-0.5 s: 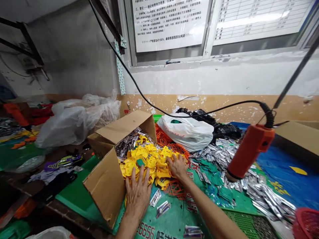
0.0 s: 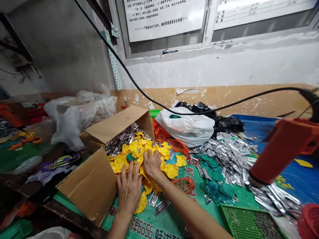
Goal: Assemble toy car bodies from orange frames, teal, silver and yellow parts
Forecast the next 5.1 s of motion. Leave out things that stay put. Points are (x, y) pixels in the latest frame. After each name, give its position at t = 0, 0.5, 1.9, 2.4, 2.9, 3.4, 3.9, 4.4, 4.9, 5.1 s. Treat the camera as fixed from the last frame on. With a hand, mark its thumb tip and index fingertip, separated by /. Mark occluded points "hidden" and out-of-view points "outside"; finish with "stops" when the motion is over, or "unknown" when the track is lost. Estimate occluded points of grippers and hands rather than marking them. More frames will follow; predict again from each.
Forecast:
pile of yellow plastic parts: (142, 159) (147, 162) (148, 171) stops
left hand: (139, 174)/(138, 163) (142, 174)/(141, 162) (184, 218)/(187, 204) unknown
right hand: (145, 154)/(150, 151) (150, 160)/(154, 154) (176, 163)/(177, 159) (173, 157)/(175, 154) unknown

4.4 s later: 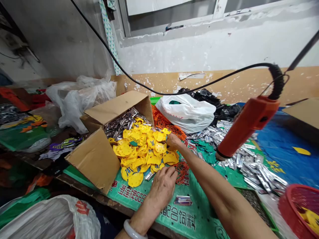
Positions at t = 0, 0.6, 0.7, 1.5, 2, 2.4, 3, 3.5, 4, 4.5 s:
orange toy car frame: (182, 173) (182, 173) (182, 173) (176, 175) (182, 180) (181, 180) (185, 183) (176, 178) (158, 173) (173, 182)
silver toy car part: hidden hidden hidden (190, 185) (192, 189) (200, 187) (198, 190) (195, 189) (170, 172) (170, 172)
left hand: (173, 180)/(178, 178) (169, 177)/(174, 172) (169, 176)/(173, 172) (182, 178)/(172, 161) (189, 186)/(178, 171) (185, 181)/(179, 169) (178, 191)/(188, 181) (170, 183)/(168, 169) (161, 177)/(154, 166) (174, 187)/(166, 170)
right hand: (165, 139)/(167, 137) (172, 141)/(174, 140) (176, 152)/(178, 152) (192, 188)/(193, 179) (193, 189)/(195, 182) (203, 189)/(201, 180) (196, 190)/(198, 185) (196, 185)/(195, 182) (183, 170)/(180, 165) (203, 176)/(204, 172)

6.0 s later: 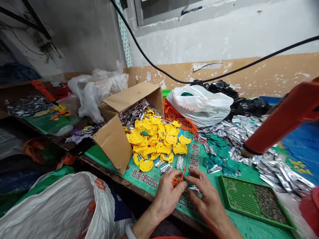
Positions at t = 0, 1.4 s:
orange toy car frame: (178, 180) (193, 176)
teal translucent toy car part: (186, 178) (201, 182)
left hand: (187, 182)/(188, 174) (189, 168)/(185, 162)
right hand: (192, 188)/(184, 179) (199, 188)/(204, 176)

